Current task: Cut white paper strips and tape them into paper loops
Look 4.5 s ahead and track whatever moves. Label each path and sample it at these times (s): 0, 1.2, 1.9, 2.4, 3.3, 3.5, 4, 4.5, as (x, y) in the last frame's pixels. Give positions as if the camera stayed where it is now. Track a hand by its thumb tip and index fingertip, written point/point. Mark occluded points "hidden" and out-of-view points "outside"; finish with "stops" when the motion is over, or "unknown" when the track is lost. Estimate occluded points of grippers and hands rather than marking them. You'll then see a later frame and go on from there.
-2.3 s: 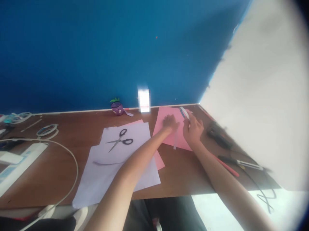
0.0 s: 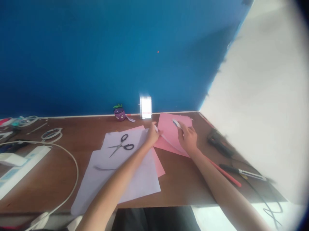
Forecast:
white tape roll: (178, 125) (154, 142) stops
white paper strip: (167, 140) (146, 141) (146, 140) (145, 141) stops
left hand: (163, 130)/(158, 123) (147, 138)/(148, 135) (150, 140)/(148, 137) (149, 139)/(147, 135) (149, 140)/(149, 139) stops
right hand: (180, 128)/(178, 123) (155, 144)/(155, 143) (159, 142)/(158, 142) stops

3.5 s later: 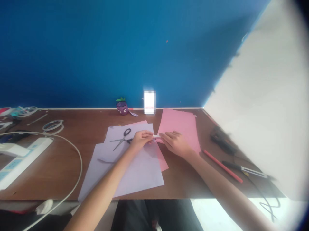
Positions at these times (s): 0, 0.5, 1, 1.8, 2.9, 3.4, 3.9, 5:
white tape roll: (159, 137) (159, 137) (159, 137) (159, 137) (176, 133) (181, 132) (181, 132) (171, 137)
white paper strip: (154, 139) (154, 138) (154, 138) (155, 138) (155, 136) (153, 135) (152, 134) (161, 110)
left hand: (154, 136)/(153, 135) (154, 135)/(153, 134) (154, 135)/(153, 134) (154, 135)/(153, 134) (142, 135)/(142, 134) (139, 134)/(141, 134) (139, 132)/(141, 129) (160, 98)/(160, 96)
right hand: (163, 139)/(160, 136) (164, 138)/(161, 136) (163, 139)/(161, 137) (162, 139)/(160, 137) (172, 132)/(172, 132) (177, 130)/(177, 131) (178, 129)/(178, 129) (174, 109)/(168, 110)

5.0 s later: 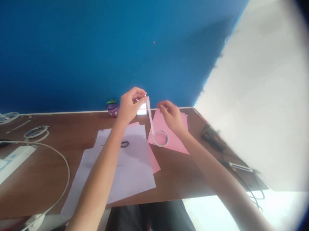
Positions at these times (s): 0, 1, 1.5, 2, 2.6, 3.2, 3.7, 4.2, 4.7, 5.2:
white tape roll: (160, 138) (159, 132) (153, 131) (155, 131) (154, 130) (152, 130) (152, 133) (153, 133) (153, 132) (149, 128)
white paper strip: (149, 112) (145, 103) (144, 108) (144, 107) (145, 104) (140, 102) (138, 108) (140, 108) (141, 109) (143, 98)
left hand: (148, 99)/(147, 97) (142, 92)/(142, 90) (141, 91)/(140, 89) (141, 90)/(139, 88) (137, 88)/(135, 87) (134, 88)/(132, 86) (134, 92)/(133, 90) (137, 97)/(135, 93) (136, 94)/(134, 91) (144, 99)/(144, 103)
right hand: (162, 109)/(158, 111) (153, 105)/(144, 107) (148, 108)/(142, 107) (147, 113)/(141, 113) (148, 107)/(146, 111) (144, 105)/(142, 102) (138, 110)/(137, 114) (140, 109)/(139, 114) (143, 107)/(138, 110) (146, 100)/(142, 101)

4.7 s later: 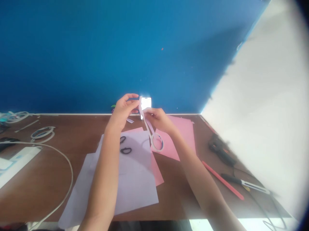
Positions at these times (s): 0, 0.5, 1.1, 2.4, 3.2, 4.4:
white tape roll: (157, 142) (153, 137) (147, 137) (152, 144) (143, 139) (146, 139)
white paper strip: (145, 117) (148, 105) (152, 105) (151, 109) (148, 107) (144, 103)
left hand: (141, 102)/(139, 97) (149, 107)/(148, 110) (152, 111)/(152, 116) (147, 103)/(149, 106) (148, 101)/(148, 102) (147, 97)/(145, 99)
right hand: (148, 114)/(142, 118) (151, 107)/(147, 109) (155, 105)/(150, 107) (154, 106)/(148, 107) (151, 108)/(145, 109) (145, 110)/(143, 112)

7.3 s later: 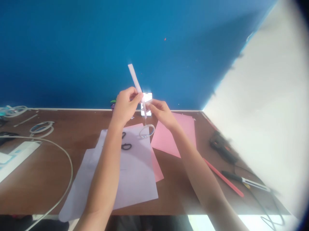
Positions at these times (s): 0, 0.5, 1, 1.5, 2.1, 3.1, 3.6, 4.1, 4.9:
white tape roll: (147, 132) (144, 137) (144, 134) (147, 136) (149, 139) (163, 163) (162, 159) (162, 159) (160, 161)
white paper strip: (139, 89) (136, 88) (140, 91) (137, 92) (134, 105) (129, 153) (130, 146) (124, 149) (131, 147)
left hand: (144, 95)/(143, 99) (142, 91)/(142, 96) (148, 98)/(146, 95) (142, 86)/(144, 94) (128, 94)/(133, 101) (129, 159)/(129, 160) (149, 141)/(146, 147) (147, 142)/(148, 146) (142, 140)/(141, 142)
right hand: (147, 104)/(144, 110) (143, 113)/(143, 117) (142, 111)/(142, 115) (142, 115)/(142, 118) (151, 115)/(151, 122) (140, 151)/(142, 155) (152, 141)/(153, 146) (150, 144)/(150, 147) (151, 144)/(149, 147)

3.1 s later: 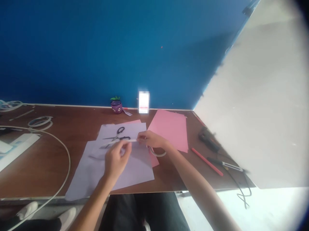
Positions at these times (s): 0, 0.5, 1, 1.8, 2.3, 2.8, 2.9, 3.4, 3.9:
white tape roll: (158, 150) (158, 147) (158, 147) (156, 147) (158, 143) (157, 140) (154, 139) (140, 127) (146, 125)
white paper strip: (129, 141) (130, 136) (124, 139) (131, 138) (140, 136) (146, 140) (145, 139) (124, 143) (130, 140)
left hand: (130, 145)/(129, 147) (147, 132)/(144, 138) (145, 133)/(145, 137) (141, 132)/(139, 134) (145, 130)/(148, 134) (155, 140)/(155, 143) (155, 139)/(154, 141) (146, 133)/(146, 133) (146, 138)/(148, 135)
right hand: (139, 140)/(140, 144) (149, 132)/(150, 136) (147, 135)/(148, 138) (149, 134)/(147, 137) (152, 130)/(151, 118) (154, 126)/(159, 112) (154, 126)/(158, 112) (158, 125)/(149, 118) (149, 129)/(146, 129)

